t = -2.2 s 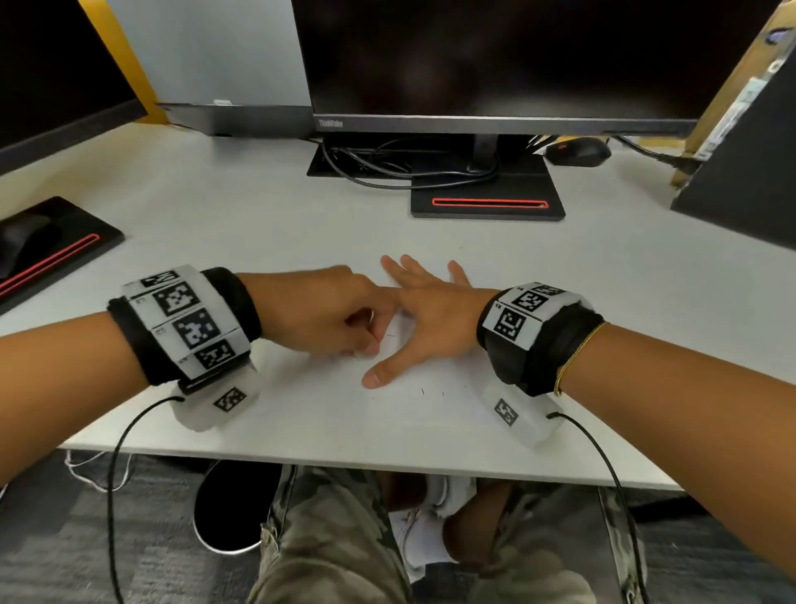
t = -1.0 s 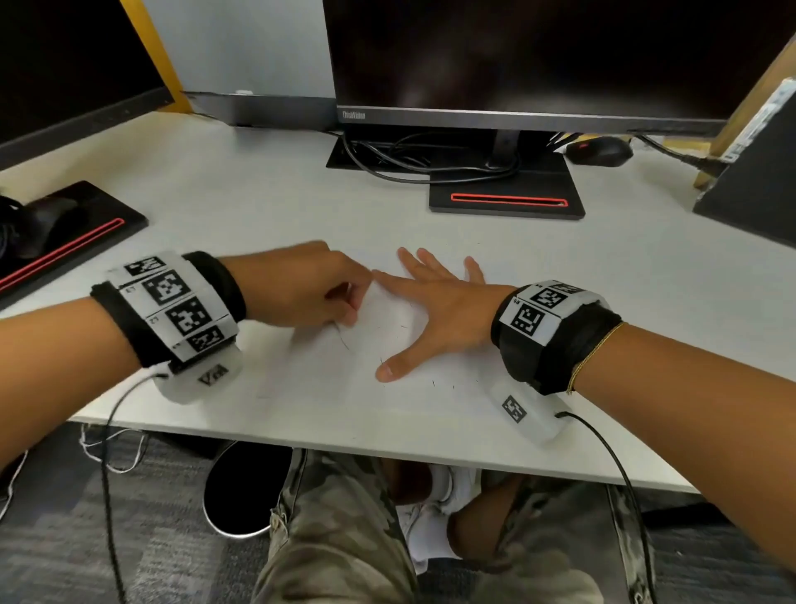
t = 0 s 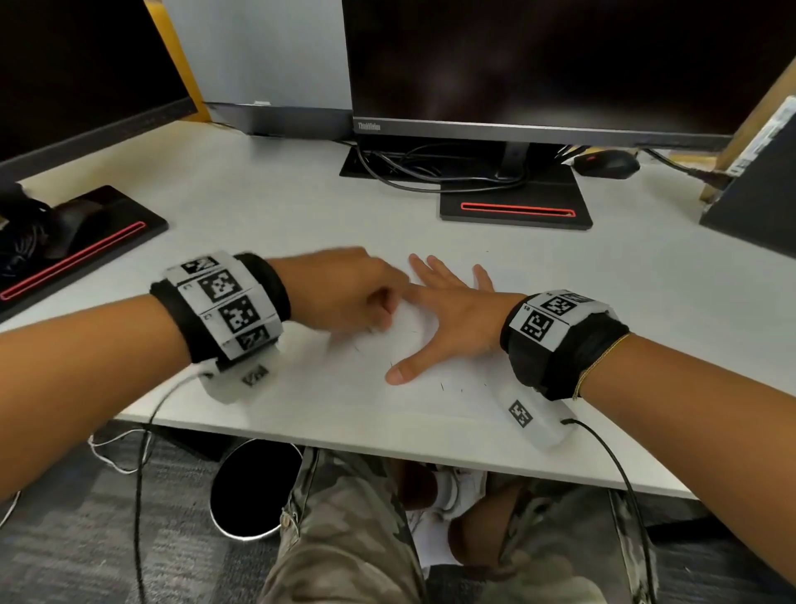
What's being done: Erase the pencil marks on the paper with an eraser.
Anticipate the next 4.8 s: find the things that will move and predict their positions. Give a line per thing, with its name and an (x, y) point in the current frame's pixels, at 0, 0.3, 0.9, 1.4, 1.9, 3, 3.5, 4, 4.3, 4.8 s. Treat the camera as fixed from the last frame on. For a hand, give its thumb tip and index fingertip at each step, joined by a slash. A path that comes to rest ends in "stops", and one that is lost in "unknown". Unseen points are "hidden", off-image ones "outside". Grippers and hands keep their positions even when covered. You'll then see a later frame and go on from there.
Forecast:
small white eraser: hidden hidden (392, 310) hidden hidden (362, 340) (364, 364) (367, 388) (348, 386) (349, 394)
left hand: (384, 321)/(381, 321) (393, 317)/(389, 318) (404, 300)/(401, 302) (397, 312)/(398, 313) (375, 329)/(381, 334) (377, 326)/(371, 336) (381, 324)/(377, 338) (374, 367)/(370, 375) (362, 366)/(357, 380) (362, 375)/(361, 386)
right hand: (391, 380)/(386, 278) (393, 379)/(386, 287) (393, 380)/(392, 277) (404, 381)/(399, 277) (389, 406)/(383, 288) (382, 413)/(371, 301) (381, 414)/(370, 300) (373, 410)/(364, 289) (373, 415)/(352, 295) (377, 413)/(351, 300)

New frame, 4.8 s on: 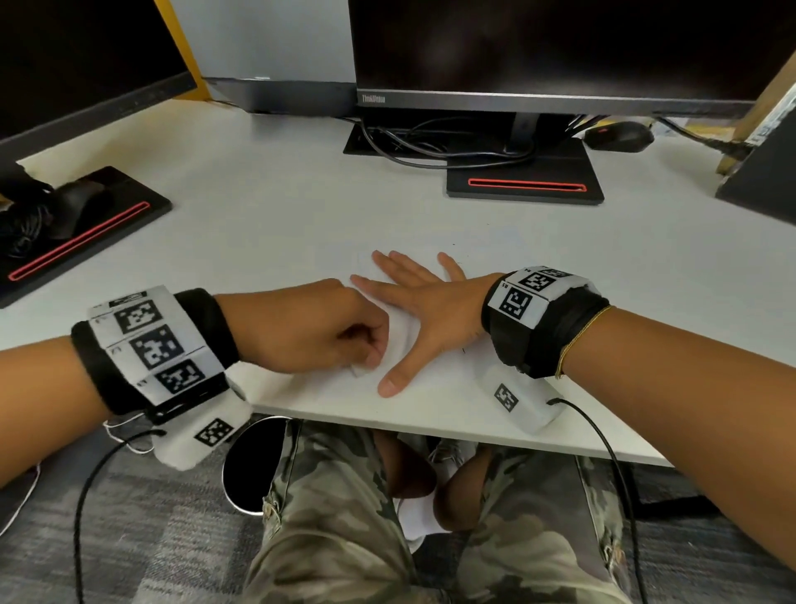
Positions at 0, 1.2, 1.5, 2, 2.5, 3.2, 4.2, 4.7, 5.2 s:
small white eraser: (358, 370) hidden hidden hidden hidden (395, 314) (396, 313) (386, 318) (362, 298)
left hand: (371, 351)/(371, 362) (370, 331)/(367, 333) (376, 342)/(374, 344) (378, 304)/(379, 302) (386, 301)/(387, 302) (402, 302)/(401, 305) (403, 297)/(398, 300) (394, 302)/(391, 302) (370, 289)/(372, 294)
right hand: (387, 389)/(359, 277) (366, 374)/(364, 264) (368, 376)/(364, 265) (383, 364)/(381, 260) (380, 368)/(376, 261) (380, 368)/(386, 252) (379, 371)/(385, 257) (380, 370)/(393, 251) (378, 372)/(381, 260)

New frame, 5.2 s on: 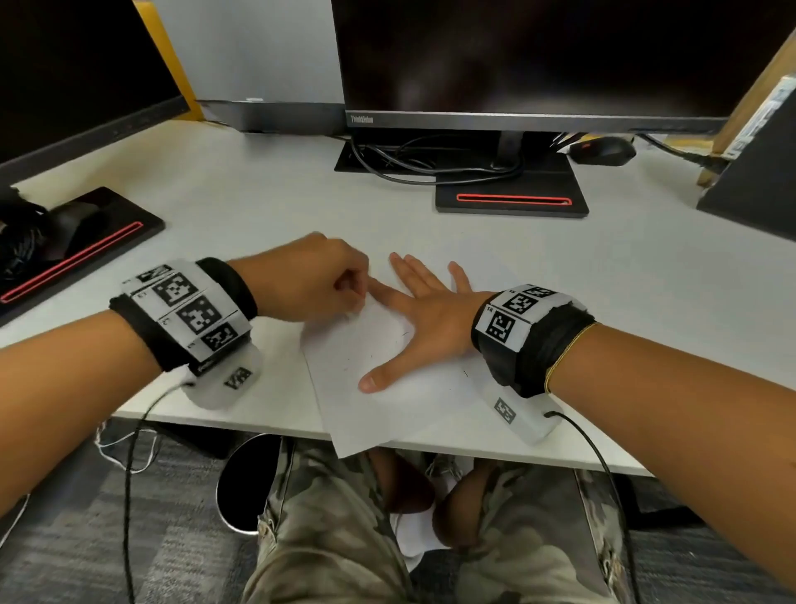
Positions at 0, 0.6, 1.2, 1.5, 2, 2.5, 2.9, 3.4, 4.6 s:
white sheet of paper: (414, 339) (414, 339) (422, 349) (418, 335) (424, 319) (431, 316) (435, 311) stops
left hand: (359, 306)/(362, 310) (353, 314)/(354, 319) (328, 299)/(333, 310) (352, 338)/(366, 337) (383, 296)/(380, 295) (393, 291)/(391, 303) (398, 293)/(393, 296) (410, 296)/(408, 303) (408, 303)/(405, 307)
right hand: (368, 388)/(371, 276) (367, 390)/(366, 276) (383, 391)/(357, 280) (385, 357)/(386, 266) (406, 373)/(369, 268) (397, 381)/(372, 276) (392, 350)/(402, 250) (392, 354)/(401, 251) (392, 356)/(384, 285)

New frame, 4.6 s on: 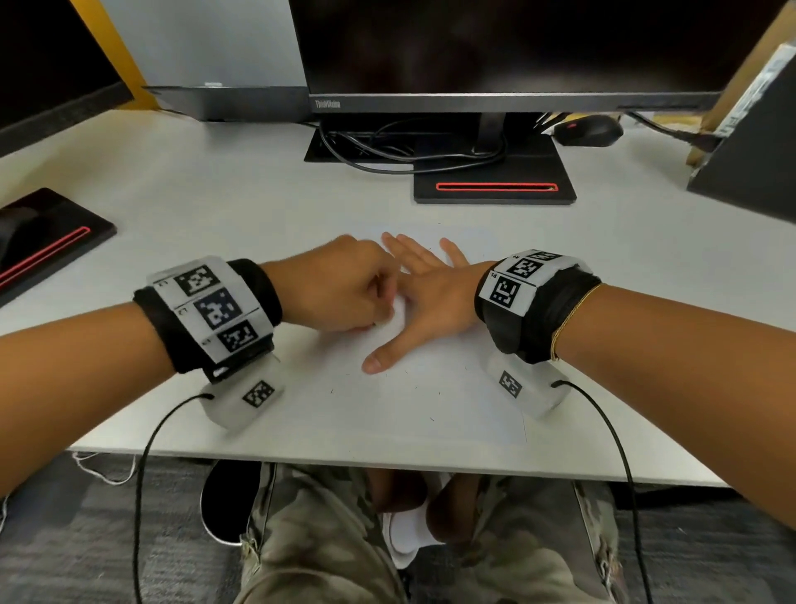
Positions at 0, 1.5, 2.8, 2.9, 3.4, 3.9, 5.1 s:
small white eraser: hidden (370, 300) (359, 373) (358, 350) hidden hidden hidden
left hand: (386, 307)/(382, 312) (376, 284)/(371, 297) (374, 357)/(367, 366) (369, 335)/(364, 346) (364, 345)/(368, 349) (358, 336)/(357, 343) (271, 279)/(268, 283)
right hand: (370, 368)/(360, 285) (377, 382)/(355, 266) (382, 389)/(349, 264) (382, 390)/(349, 265) (361, 395)/(341, 302) (363, 401)/(341, 279) (396, 342)/(389, 254)

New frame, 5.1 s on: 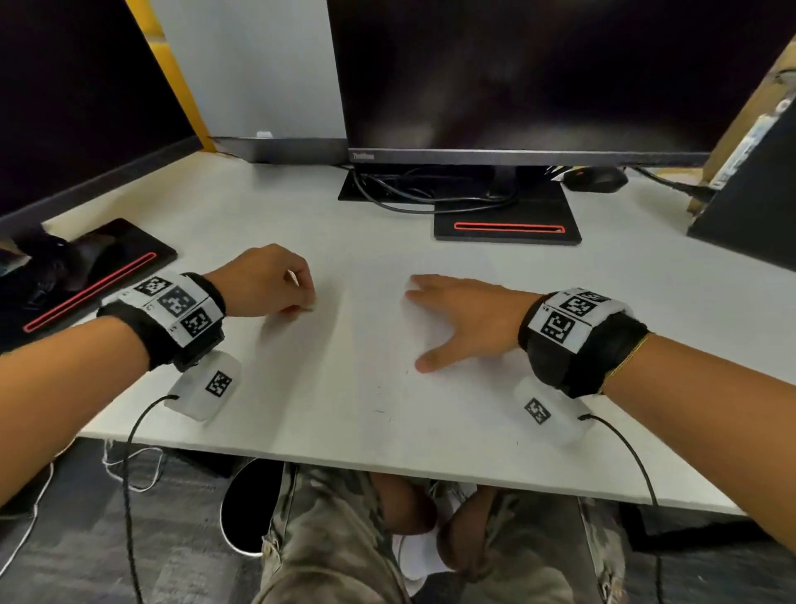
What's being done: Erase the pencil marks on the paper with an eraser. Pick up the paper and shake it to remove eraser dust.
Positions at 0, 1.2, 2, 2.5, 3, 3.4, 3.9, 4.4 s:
white sheet of paper: (429, 355) (431, 299) (427, 188) (424, 212) (421, 213) (421, 306) (430, 331) (431, 346)
left hand: (309, 302)/(306, 305) (361, 262)/(351, 255) (328, 206)/(335, 210) (323, 227)/(317, 248) (320, 232)/(313, 252) (492, 280)/(478, 196) (464, 348)/(451, 282) (298, 303)/(295, 310)
right hand: (415, 361)/(411, 284) (517, 277)/(536, 234) (520, 213)/(510, 205) (515, 224)/(505, 236) (516, 222)/(511, 239) (509, 293)/(526, 327) (515, 312)/(549, 328) (525, 331)/(544, 354)

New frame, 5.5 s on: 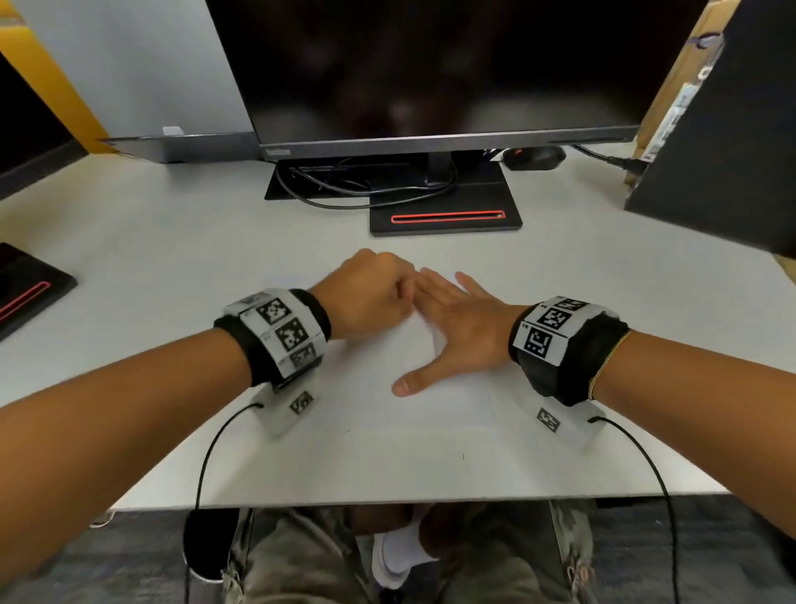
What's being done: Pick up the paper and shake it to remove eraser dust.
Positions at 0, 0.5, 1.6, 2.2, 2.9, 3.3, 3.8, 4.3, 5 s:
white sheet of paper: (388, 351) (388, 351) (388, 351) (388, 351) (388, 351) (388, 351) (388, 351) (380, 298) (361, 209)
left hand: (409, 307)/(409, 313) (362, 312)/(364, 317) (338, 329)/(344, 334) (300, 353)/(306, 356) (255, 304)/(261, 307) (284, 341)/(290, 342) (210, 306)/(215, 303) (266, 306)/(213, 218) (244, 239)/(252, 230)
right hand: (398, 388)/(396, 280) (355, 384)/(358, 284) (354, 397)/(345, 293) (352, 398)/(341, 292) (350, 401)/(341, 292) (349, 401)/(340, 293) (408, 324)/(415, 241) (442, 271)/(430, 239) (451, 205)/(443, 190)

